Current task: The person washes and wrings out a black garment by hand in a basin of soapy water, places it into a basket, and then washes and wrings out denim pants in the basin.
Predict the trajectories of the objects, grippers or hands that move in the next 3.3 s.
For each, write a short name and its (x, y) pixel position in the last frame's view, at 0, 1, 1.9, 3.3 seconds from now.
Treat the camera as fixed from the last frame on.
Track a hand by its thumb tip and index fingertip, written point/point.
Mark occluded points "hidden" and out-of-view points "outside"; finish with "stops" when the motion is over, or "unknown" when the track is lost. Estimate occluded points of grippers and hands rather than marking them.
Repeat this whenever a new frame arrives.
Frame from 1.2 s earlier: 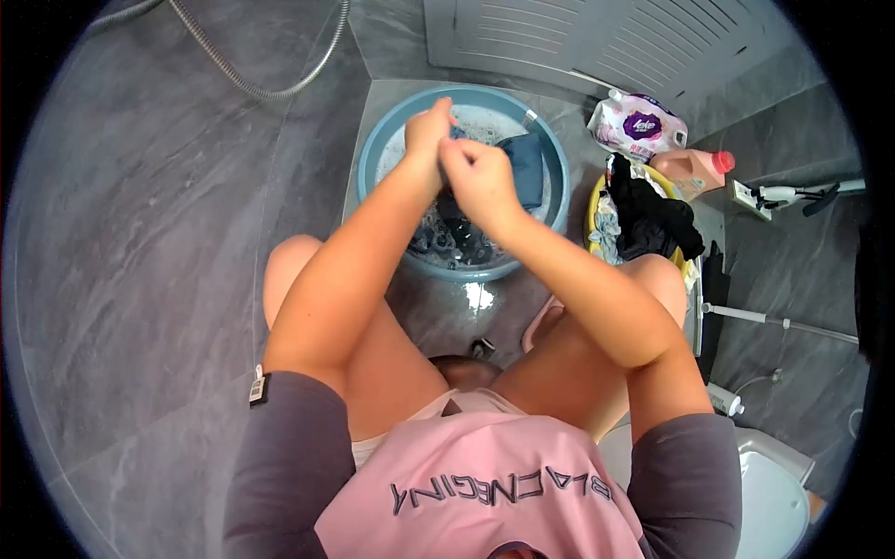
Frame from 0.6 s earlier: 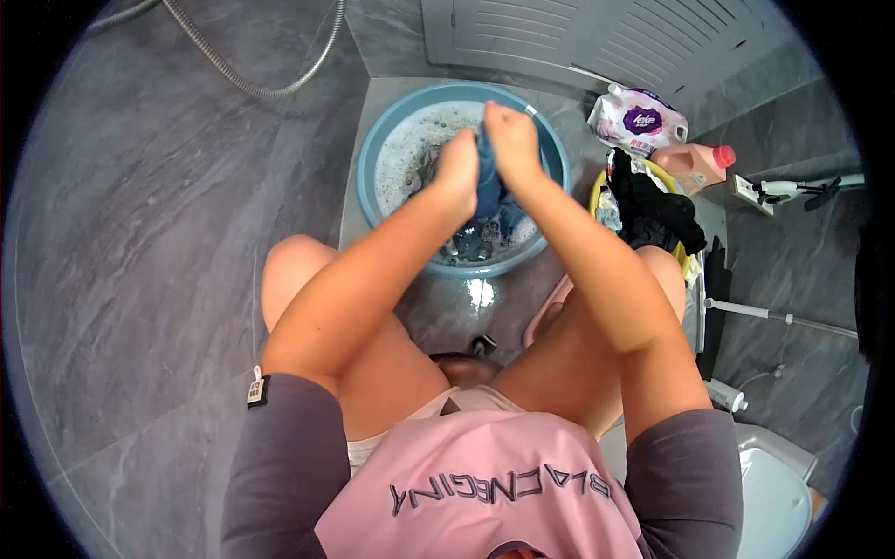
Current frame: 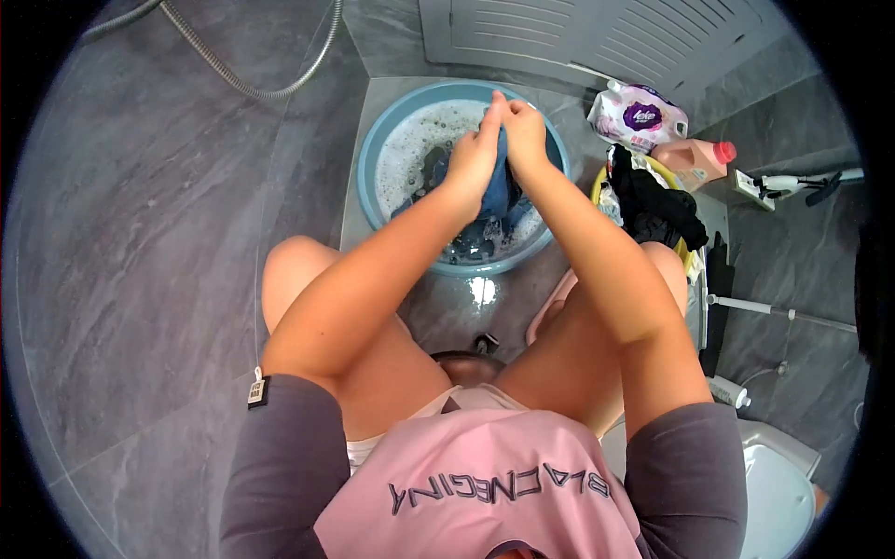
blue denim pants: (494, 182) (446, 171) (451, 195) (479, 170)
left hand: (480, 109)/(493, 133) (450, 88)/(453, 98) (437, 92)/(453, 108) (456, 95)/(472, 108)
right hand: (495, 96)/(495, 118) (449, 110)/(454, 123) (445, 133)/(459, 161) (488, 89)/(486, 100)

